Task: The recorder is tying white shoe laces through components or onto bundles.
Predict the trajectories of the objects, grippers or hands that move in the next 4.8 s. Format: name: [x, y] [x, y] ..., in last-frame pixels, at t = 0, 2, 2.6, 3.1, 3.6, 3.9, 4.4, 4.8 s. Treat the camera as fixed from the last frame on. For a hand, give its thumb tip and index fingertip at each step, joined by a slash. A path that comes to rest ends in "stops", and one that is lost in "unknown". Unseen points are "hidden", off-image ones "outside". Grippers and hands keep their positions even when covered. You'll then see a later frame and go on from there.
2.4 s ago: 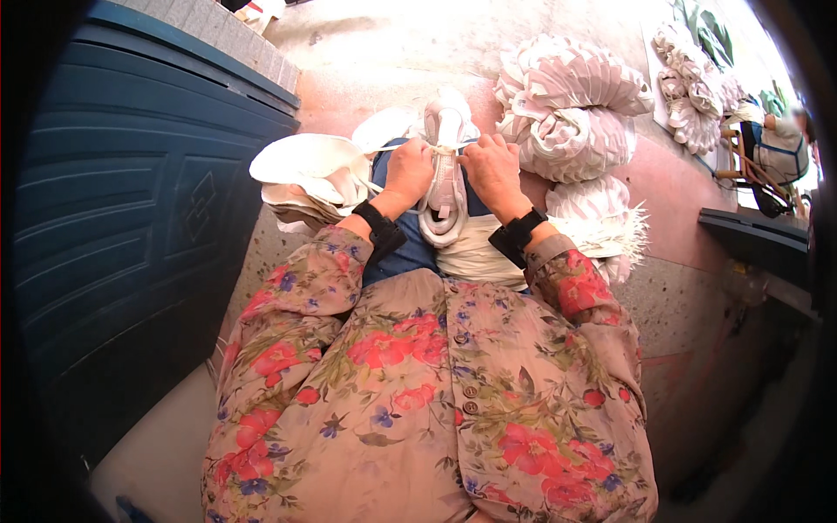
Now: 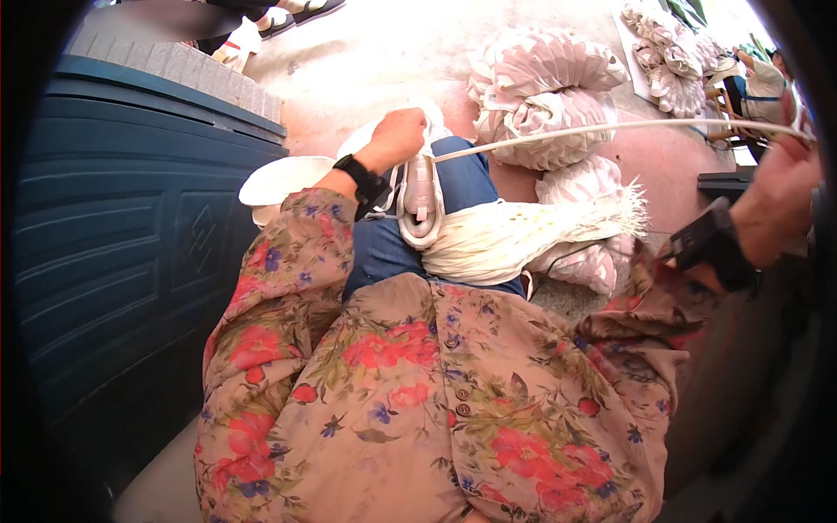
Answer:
white shoelace: [523, 139] [418, 154] [418, 157] [412, 159] [415, 160] [420, 158] [418, 157] [425, 157]
left hand: [419, 133]/[419, 130] [231, 97]/[237, 106] [386, 154]/[392, 166] [392, 181]/[396, 186] [396, 164]/[398, 171] [403, 161]/[402, 173] [410, 168]/[400, 163] [415, 151]/[408, 145]

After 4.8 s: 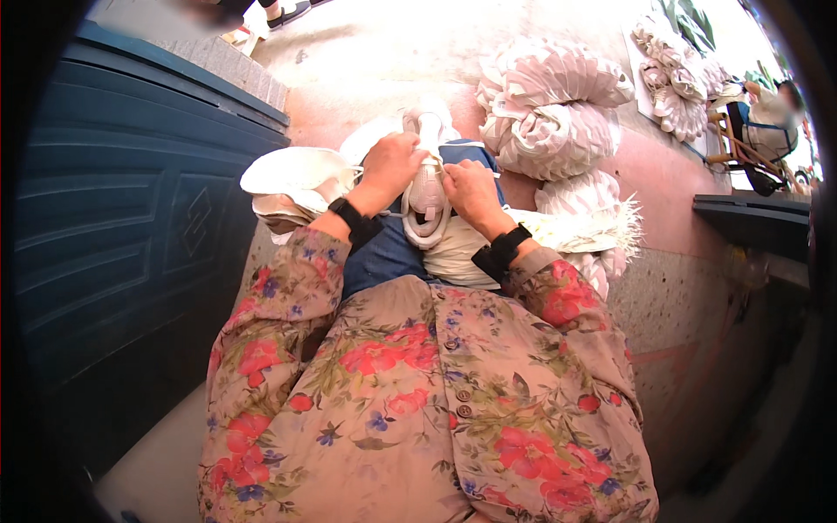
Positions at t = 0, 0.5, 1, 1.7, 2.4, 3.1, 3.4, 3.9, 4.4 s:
white shoelace: [432, 160] [428, 149] [493, 158] [430, 163] [439, 159] [459, 157] [470, 160] [431, 161] [421, 160]
left hand: [423, 152]/[415, 146] [431, 133]/[425, 130] [427, 142]/[425, 137] [404, 166]/[406, 155] [414, 162]/[411, 168] [416, 147]/[417, 150] [434, 162]/[432, 167] [211, 47]/[215, 62] [384, 159]/[385, 162]

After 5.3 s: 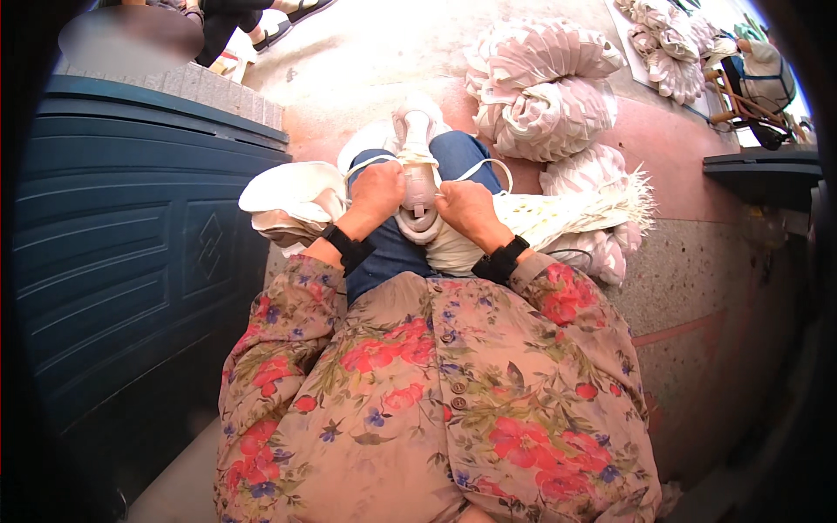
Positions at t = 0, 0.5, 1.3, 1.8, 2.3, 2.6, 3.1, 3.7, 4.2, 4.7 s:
left hand: [401, 174]/[399, 176] [414, 170]/[407, 171] [425, 171]/[415, 175] [427, 135]/[424, 135] [317, 25]/[341, 21] [338, 37]/[348, 28] [400, 167]/[402, 141] [402, 168]/[403, 140] [393, 160]/[387, 139] [197, 237]/[188, 225]
right hand: [437, 197]/[448, 199] [427, 202]/[427, 192] [440, 191]/[439, 177] [467, 114]/[470, 122] [436, 168]/[436, 170] [429, 167]/[430, 168] [426, 170]/[426, 167] [430, 163]/[428, 159] [424, 158]/[427, 159] [624, 165]/[618, 166]

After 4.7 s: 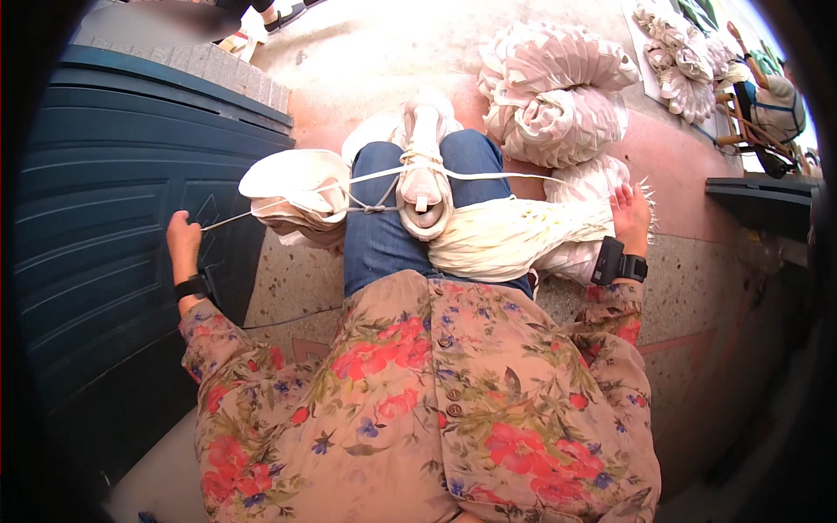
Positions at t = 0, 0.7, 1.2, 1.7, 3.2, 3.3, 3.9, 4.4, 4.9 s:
left hand: [192, 218]/[184, 204] [413, 163]/[414, 159] [414, 169]/[407, 173] [408, 173]/[402, 164] [363, 157]/[369, 163] [376, 166]/[381, 171] [396, 171]/[396, 173] [406, 163]/[404, 169] [409, 166]/[406, 169]
right hand: [631, 179]/[625, 180] [441, 170]/[445, 163] [431, 162]/[445, 168] [482, 163]/[485, 153] [453, 176]/[456, 179] [454, 175]/[458, 178] [451, 170]/[452, 171] [452, 169]/[460, 172] [452, 169]/[461, 173]

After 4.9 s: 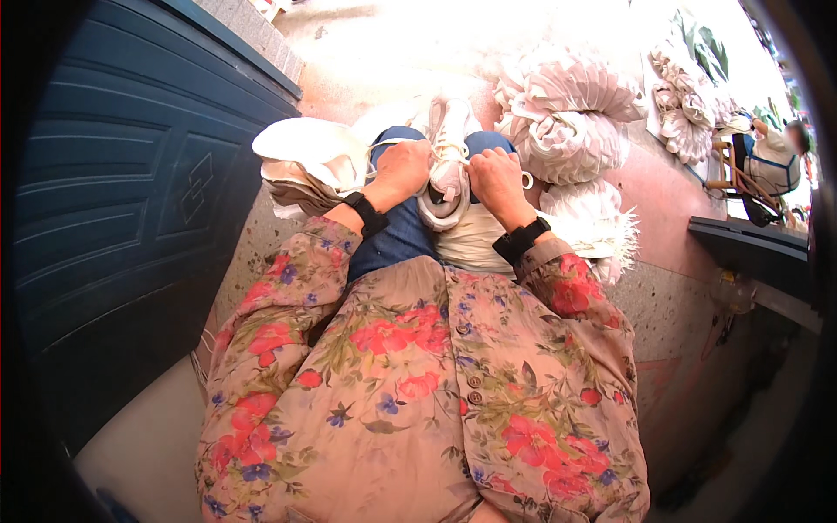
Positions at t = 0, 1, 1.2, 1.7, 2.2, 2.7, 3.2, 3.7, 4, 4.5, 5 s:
white shoelace: [447, 153] [450, 153] [448, 151] [478, 156] [440, 152] [442, 150] [469, 152] [493, 152] [481, 146] [457, 150] [448, 154]
left hand: [429, 156]/[424, 158] [427, 148]/[430, 139] [418, 153]/[420, 149] [410, 146]/[408, 144] [417, 150]/[413, 156] [406, 137]/[400, 140] [415, 140]/[412, 142] [475, 178]/[477, 171] [485, 173]/[486, 172] [342, 91]/[349, 97] [412, 166]/[409, 169]
right hand: [471, 166]/[478, 172] [472, 172]/[471, 170] [470, 172]/[470, 171] [666, 112]/[659, 106] [441, 168]/[442, 172] [440, 164]/[444, 165] [594, 131]/[581, 135] [636, 117]/[642, 115] [633, 104]/[617, 94] [552, 131]/[543, 125] [480, 174]/[481, 179]

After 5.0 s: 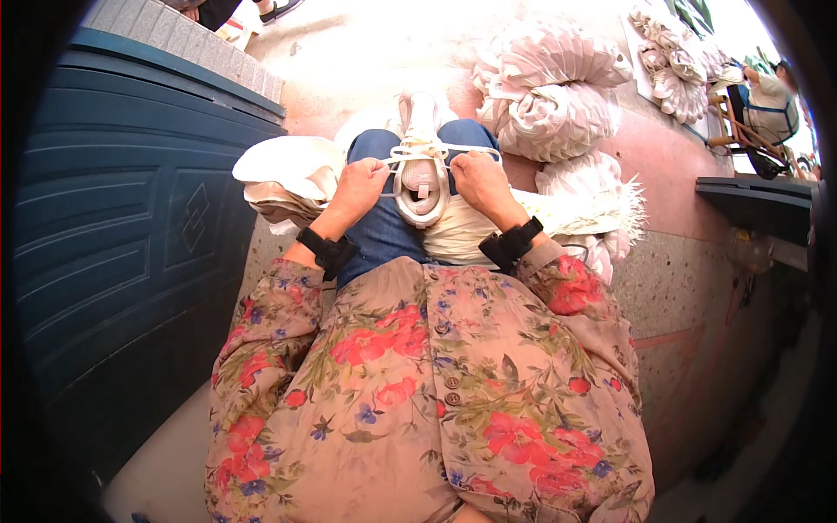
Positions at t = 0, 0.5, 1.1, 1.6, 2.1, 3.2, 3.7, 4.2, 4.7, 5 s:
white shoelace: [420, 152] [411, 151] [415, 151] [417, 148] [419, 149] [436, 155] stops
white and pink shoe upper: [288, 162] [288, 162] [288, 162] [288, 162] [288, 162] [288, 162] [291, 170] [283, 169] [376, 135] [380, 129]
stack of white shoe uppers: [285, 201] [285, 201] [285, 201] [285, 201] [285, 201] [285, 201] [285, 201] [285, 201] [285, 201] [296, 165]
white shoelace: hidden hidden hidden hidden hidden hidden hidden [603, 105] [401, 153] [391, 194]
left hand: [385, 169]/[385, 173] [390, 164]/[389, 170] [405, 164]/[399, 166] [394, 167]/[381, 172] [391, 173]/[385, 174] [250, 153]/[233, 142] [243, 177]/[236, 180] [228, 148]/[228, 136] [355, 117]/[347, 88] [332, 149]/[326, 140]
right hand: [455, 167]/[458, 171] [440, 168]/[440, 165] [441, 174]/[447, 167] [458, 165]/[457, 159] [463, 172]/[460, 169] [504, 156]/[503, 153] [491, 187]/[491, 187] [676, 120]/[677, 134] [356, 179]/[365, 157] [390, 145]/[400, 131]

